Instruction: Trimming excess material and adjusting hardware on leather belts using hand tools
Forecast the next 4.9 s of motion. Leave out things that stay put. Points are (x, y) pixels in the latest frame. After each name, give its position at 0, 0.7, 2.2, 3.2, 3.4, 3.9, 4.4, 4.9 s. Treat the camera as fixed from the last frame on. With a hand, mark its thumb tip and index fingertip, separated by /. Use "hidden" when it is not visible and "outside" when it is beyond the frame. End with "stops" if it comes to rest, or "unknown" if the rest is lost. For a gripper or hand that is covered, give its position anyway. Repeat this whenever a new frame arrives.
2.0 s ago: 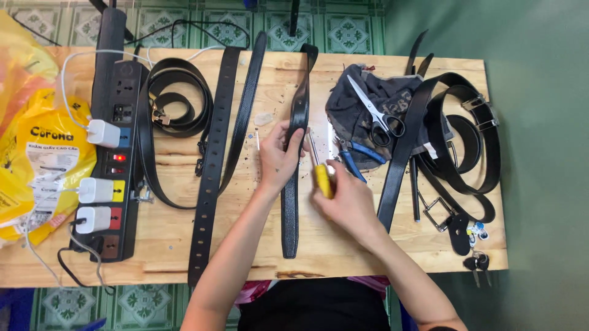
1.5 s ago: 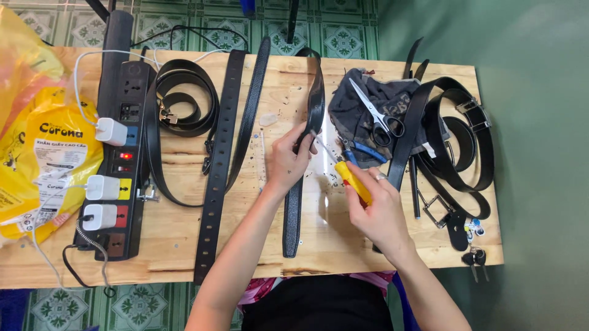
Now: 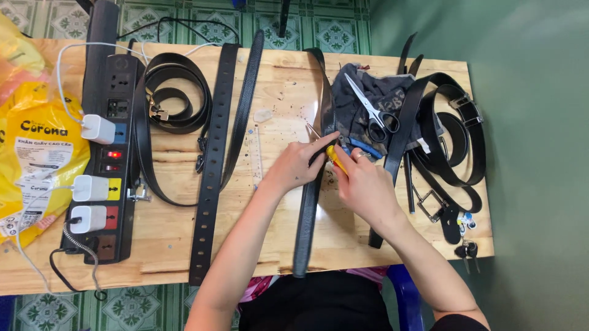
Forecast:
black leather belt strap: (318, 156) (318, 149) (314, 145) (308, 142) (308, 143) (311, 142) (332, 151) (332, 142)
yellow and red screwdriver: (335, 155) (408, 183) (335, 133) (363, 173) (342, 176) (345, 164) stops
blue-handled cutting pliers: (359, 146) (359, 146) (359, 146) (359, 146) (359, 146) (357, 141) (400, 123) (391, 125)
left hand: (321, 157)/(338, 135) (321, 142)/(315, 120) (318, 134)/(327, 113) (311, 130)/(316, 129) (311, 128)/(315, 125) (314, 127)/(319, 126) (329, 162)/(327, 159) (322, 150)/(325, 143)
right hand: (337, 169)/(336, 149) (403, 199)/(406, 174) (333, 153)/(332, 138) (363, 201)/(364, 177) (344, 206)/(340, 183) (348, 163)/(361, 154) (399, 155)/(376, 131) (362, 148)/(349, 152)

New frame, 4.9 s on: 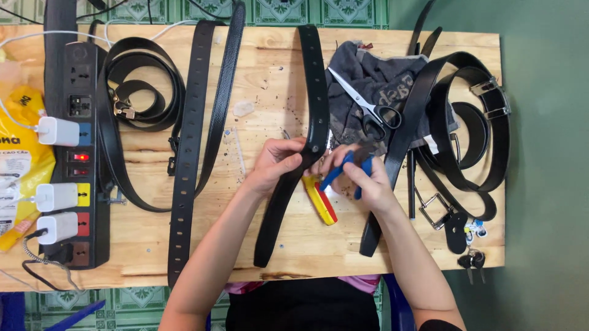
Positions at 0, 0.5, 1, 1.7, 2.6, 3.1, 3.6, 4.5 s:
blue-handled cutting pliers: (354, 167) (373, 160) (334, 178) (331, 186) (350, 178) (351, 181) (353, 190) (354, 189)
left hand: (302, 158)/(306, 150) (293, 154)/(303, 149) (294, 154)/(307, 142) (309, 154)/(312, 139) (323, 156)/(325, 141) (316, 154)/(322, 138) (308, 146)/(317, 134) (320, 154)/(330, 143)
right hand: (343, 164)/(330, 166) (342, 188)/(329, 155) (333, 182)/(328, 173) (337, 175)/(300, 168) (336, 169)/(313, 163) (336, 167)/(313, 169) (338, 171)/(311, 172) (338, 167)/(316, 173)

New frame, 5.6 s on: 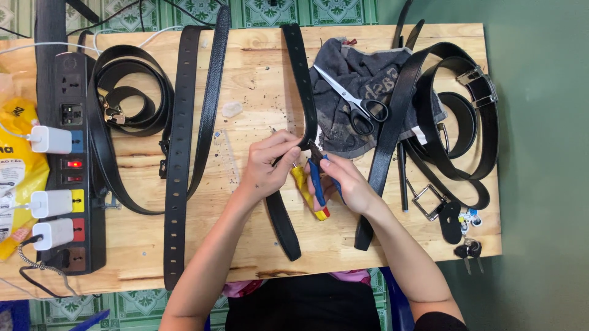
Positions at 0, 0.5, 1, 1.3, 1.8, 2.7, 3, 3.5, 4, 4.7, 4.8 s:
black leather belt strap: (304, 143) (306, 144) (305, 145) (305, 148) (300, 151) (299, 150) (300, 151) (297, 152) (296, 154) (288, 155) (287, 155)
left hand: (299, 146)/(311, 139) (301, 149)/(313, 141) (300, 147)/(312, 142) (300, 149)/(311, 148) (295, 148)/(299, 163) (292, 147)/(303, 154) (292, 149)/(300, 159) (290, 148)/(298, 161) (288, 150)/(295, 163) (283, 151)/(292, 158) (283, 151)/(292, 159)
right hand: (322, 162)/(303, 170) (327, 164)/(303, 162) (322, 161)/(305, 179) (322, 164)/(307, 170) (318, 170)/(311, 185) (324, 167)/(299, 171) (320, 165)/(305, 182) (314, 167)/(314, 185) (319, 166)/(324, 183) (313, 163)/(317, 151) (313, 164)/(315, 150)

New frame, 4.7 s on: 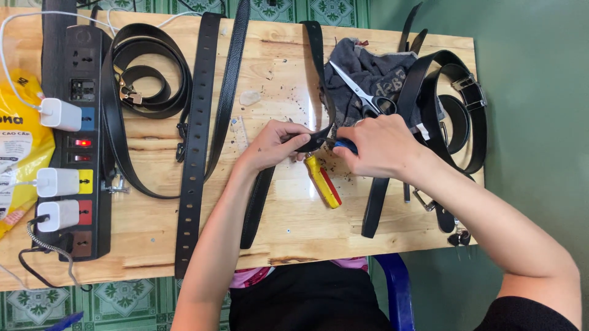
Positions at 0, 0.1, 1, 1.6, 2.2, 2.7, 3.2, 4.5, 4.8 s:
black leather belt strap: (315, 141) (315, 141) (310, 136) (313, 137) (310, 134) (312, 141) (313, 132) (298, 124) (293, 122)
left hand: (311, 136)/(318, 144) (311, 137)/(319, 144) (305, 134)/(315, 137) (308, 135)/(316, 139) (307, 129)/(316, 134) (312, 131)/(323, 141) (307, 125)/(316, 132) (321, 136)/(310, 107) (314, 126)/(303, 104)
right hand: (340, 149)/(339, 139) (340, 150)/(337, 138) (337, 150)/(342, 133) (339, 149)/(346, 136) (341, 143)/(348, 130) (338, 149)/(334, 126) (348, 152)/(339, 129) (333, 137)/(327, 130) (333, 140)/(326, 135)

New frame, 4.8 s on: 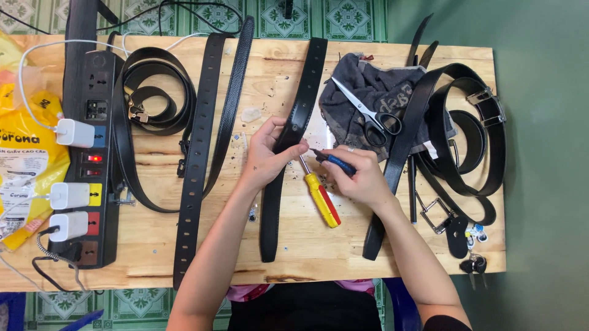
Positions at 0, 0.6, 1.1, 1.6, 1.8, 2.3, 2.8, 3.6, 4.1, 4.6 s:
black leather belt strap: (286, 143) (304, 146) (305, 146) (305, 142) (307, 142) (309, 148) (311, 151) (309, 147) stops
blue-handled cutting pliers: (335, 162) (344, 151) (343, 154) (337, 155) (336, 154) (338, 158) (343, 162) stops
left hand: (307, 147)/(297, 125) (312, 151)/(316, 147) (310, 149)/(316, 147) (309, 145)/(313, 138) (308, 145)/(313, 137) (309, 149)/(314, 145) (312, 151)/(317, 152) stops
right hand: (325, 162)/(319, 156) (326, 162)/(344, 141) (342, 157)/(349, 115) (328, 152)/(332, 138) (327, 151)/(333, 138) (332, 157)/(333, 143) stops

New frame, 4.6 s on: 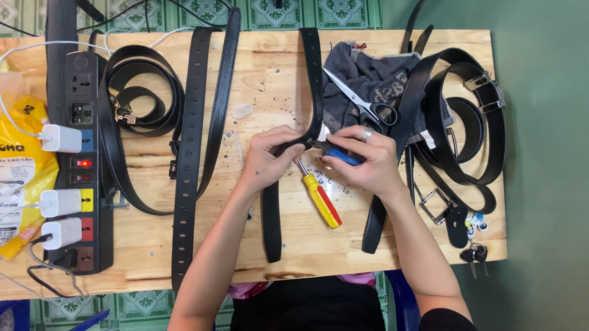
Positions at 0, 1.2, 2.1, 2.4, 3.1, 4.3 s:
black leather belt strap: (303, 143) (298, 137) (298, 138) (299, 139) (287, 149) (274, 149)
yellow and red screwdriver: (313, 188) (313, 188) (313, 188) (313, 188) (313, 188) (309, 199)
blue-handled cutting pliers: (337, 154) (330, 152) (332, 153) (326, 154) (337, 145) (339, 139)
left hand: (306, 144)/(311, 143) (302, 138)/(306, 135) (302, 138)/(308, 134) (305, 139)/(309, 137) (292, 130)/(295, 134) (272, 134)/(281, 113)
right hand: (324, 154)/(325, 139) (319, 153)/(323, 135) (319, 151)/(328, 129) (314, 151)/(323, 135) (327, 136)/(335, 121) (290, 200)/(295, 177)

